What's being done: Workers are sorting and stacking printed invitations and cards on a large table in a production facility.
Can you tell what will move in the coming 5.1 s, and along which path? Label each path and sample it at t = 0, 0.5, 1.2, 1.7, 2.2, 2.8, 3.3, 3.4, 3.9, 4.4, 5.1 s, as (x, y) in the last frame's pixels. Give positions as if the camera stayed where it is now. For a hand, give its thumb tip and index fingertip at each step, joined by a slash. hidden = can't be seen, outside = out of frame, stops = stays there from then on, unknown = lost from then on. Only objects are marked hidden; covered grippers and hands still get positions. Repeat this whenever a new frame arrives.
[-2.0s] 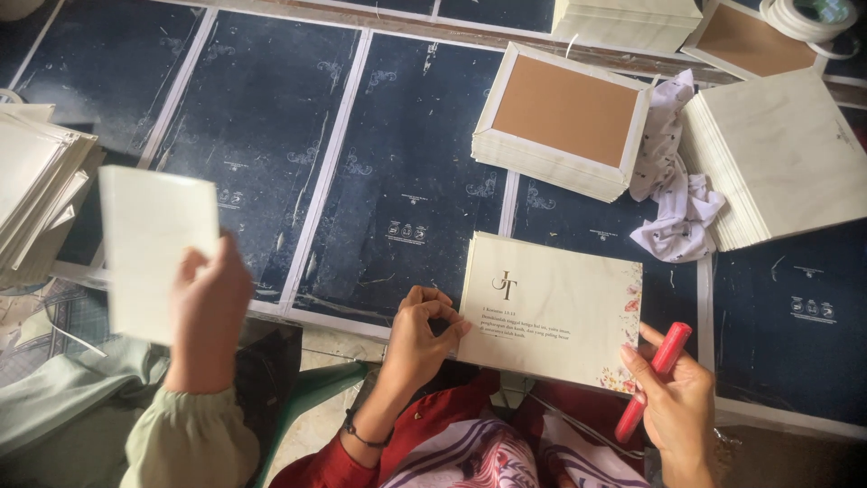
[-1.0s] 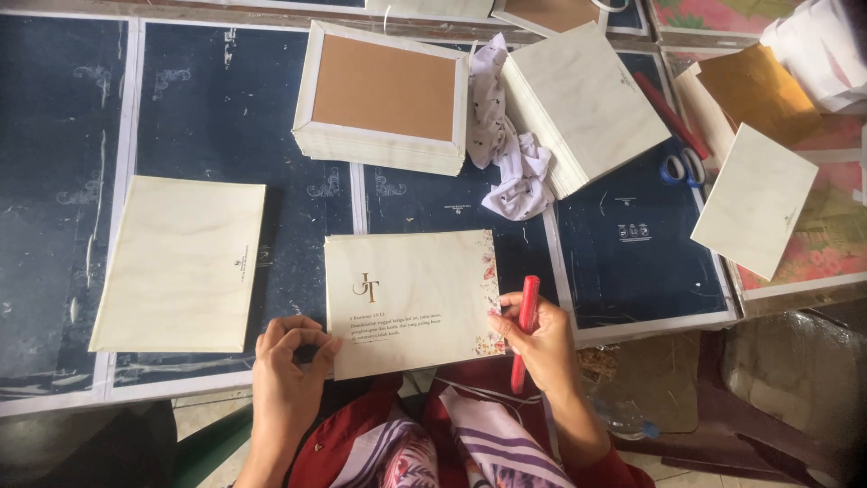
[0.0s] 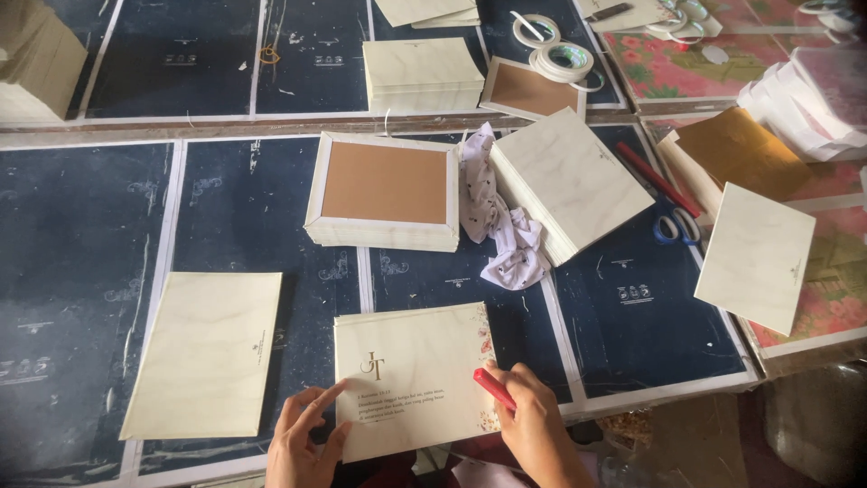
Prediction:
red stick-shaped tool: (501, 394) (520, 372) (375, 350) (378, 369) (495, 354) (546, 398) (551, 394) (559, 397) (490, 407) (517, 412) (575, 426)
brown board with cream border: (385, 183) (385, 183) (385, 183) (385, 183) (393, 184) (397, 184) (390, 191) (405, 266) (421, 399) (412, 393) (355, 422)
cream floral invitation card: (206, 354) (206, 354) (206, 354) (206, 354) (206, 354) (206, 354) (206, 354) (206, 354) (206, 354) (226, 380) (438, 395)
left hand: (346, 425)/(339, 384) (358, 430)/(346, 386) (361, 432)/(347, 392) (328, 334)/(328, 316) (375, 210)/(304, 185) (379, 207)/(305, 179) (344, 204)/(331, 206) (346, 279)/(324, 299) (285, 420)/(246, 394) (128, 454)/(144, 434) (335, 430)/(270, 372)
right hand: (493, 400)/(484, 365) (515, 385)/(509, 359) (372, 361)/(364, 324) (404, 385)/(370, 350) (494, 368)/(502, 339) (539, 355)/(530, 356) (548, 350)/(544, 350) (555, 351)/(547, 353) (482, 461)/(479, 382) (484, 436)/(491, 397) (535, 440)/(545, 447)

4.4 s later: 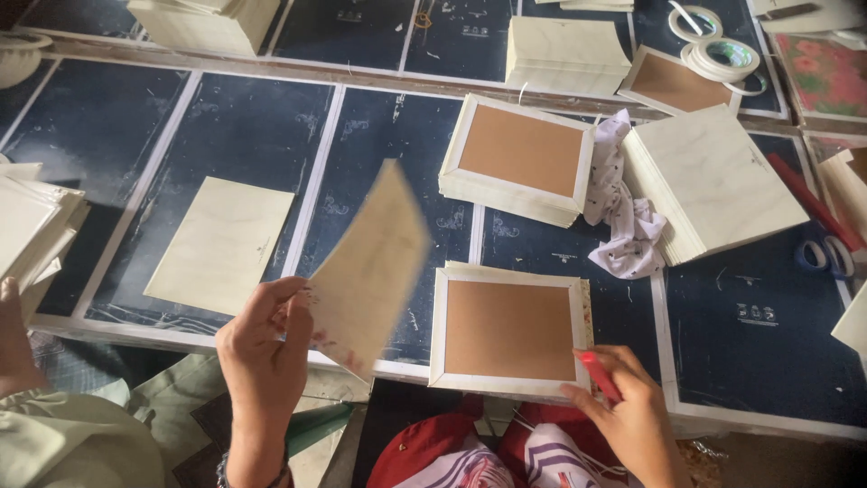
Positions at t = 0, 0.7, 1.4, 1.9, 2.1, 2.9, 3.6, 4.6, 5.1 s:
red stick-shaped tool: (603, 380) (668, 403) (655, 392) (624, 388) (624, 387) (617, 381) (599, 370) (638, 337) (527, 278)
brown board with cream border: (511, 329) (468, 331) hidden hidden hidden hidden hidden hidden hidden
cream floral invitation card: (366, 271) (529, 343) (537, 323) (517, 330) (517, 332) (504, 331) (501, 330) (510, 328) (510, 328)
left hand: (296, 302)/(306, 292) (446, 336)/(410, 268) (449, 340)/(443, 313) (436, 354)/(431, 356) (438, 354)/(431, 356) (428, 355)/(423, 360) (428, 357)/(421, 360) (448, 345)/(450, 315) (447, 346)/(442, 312)
right hand: (566, 392)/(578, 360) (621, 405)/(629, 415) (621, 368)/(622, 364) (591, 368)/(599, 340) (590, 365)/(598, 340) (576, 367)/(585, 351) (574, 365)/(586, 350) (622, 338)/(629, 308) (529, 295)/(519, 258)

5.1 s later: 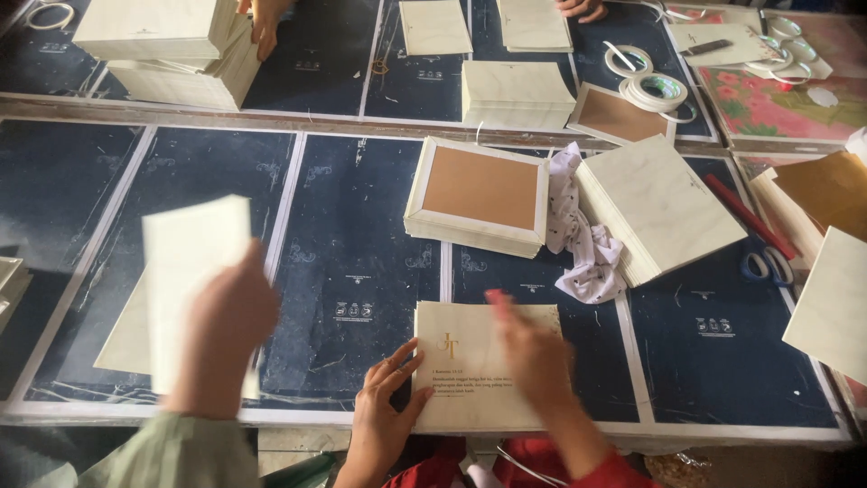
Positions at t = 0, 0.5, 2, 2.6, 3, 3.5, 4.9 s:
red stick-shaped tool: (504, 310) (507, 334) (591, 383) (584, 358) (596, 393) (579, 402) (573, 428)
cream floral invitation card: (135, 332) (135, 332) (135, 332) (135, 332) (135, 332) (135, 332) (552, 326)
cream invitation card: (198, 291) (198, 291) (310, 172) (396, 134) (396, 134) hidden hidden
brown board with cream border: (481, 187) (481, 187) (481, 187) (487, 187) (489, 179) (501, 377) (458, 374)
left hand: (431, 388)/(423, 353) (418, 376)/(419, 353) (319, 220)/(303, 207) (458, 216)/(407, 193) (443, 199)/(416, 194) (435, 422)/(411, 375) (482, 424)/(485, 407)
right hand: (508, 328)/(495, 292) (516, 358)/(500, 313) (584, 364)/(590, 343) (581, 362)/(586, 343) (594, 362)/(596, 344) (553, 453)/(571, 371) (544, 415)/(556, 453)

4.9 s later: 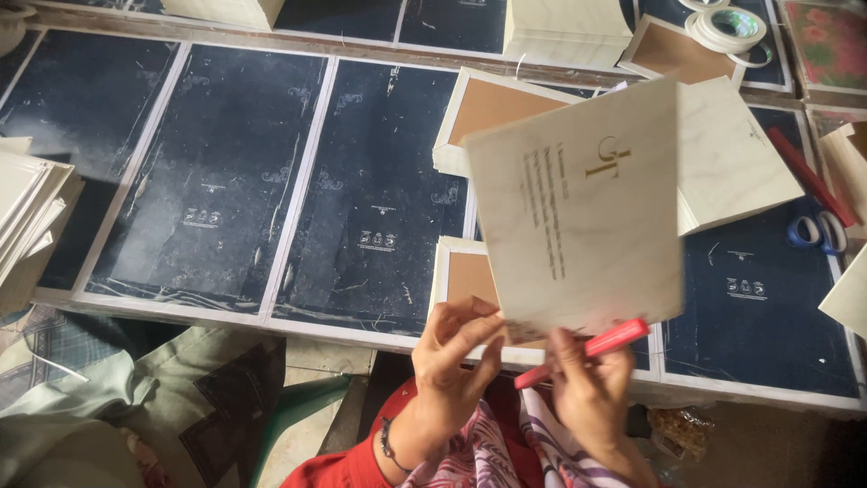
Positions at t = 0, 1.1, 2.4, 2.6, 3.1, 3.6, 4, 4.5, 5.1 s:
red stick-shaped tool: (583, 352) (620, 352) (614, 345) (612, 347) (610, 338) (574, 335) (569, 335) (619, 311) (444, 261)
cream floral invitation card: (580, 210) (513, 299) stops
left hand: (493, 336)/(498, 319) (441, 328)/(434, 329) (430, 328)/(424, 332) (429, 329)/(424, 334) (427, 333)/(418, 333) (423, 333)/(407, 340) (426, 330)/(410, 335) (429, 317)/(417, 307) (437, 303)/(434, 269)
right hand: (556, 338)/(563, 373) (589, 331)/(597, 308) (574, 335)/(584, 322) (575, 336)/(585, 326) (574, 338)/(586, 326) (558, 349)/(567, 325) (572, 345)/(567, 313) (611, 327)/(611, 290) (469, 274)/(455, 242)

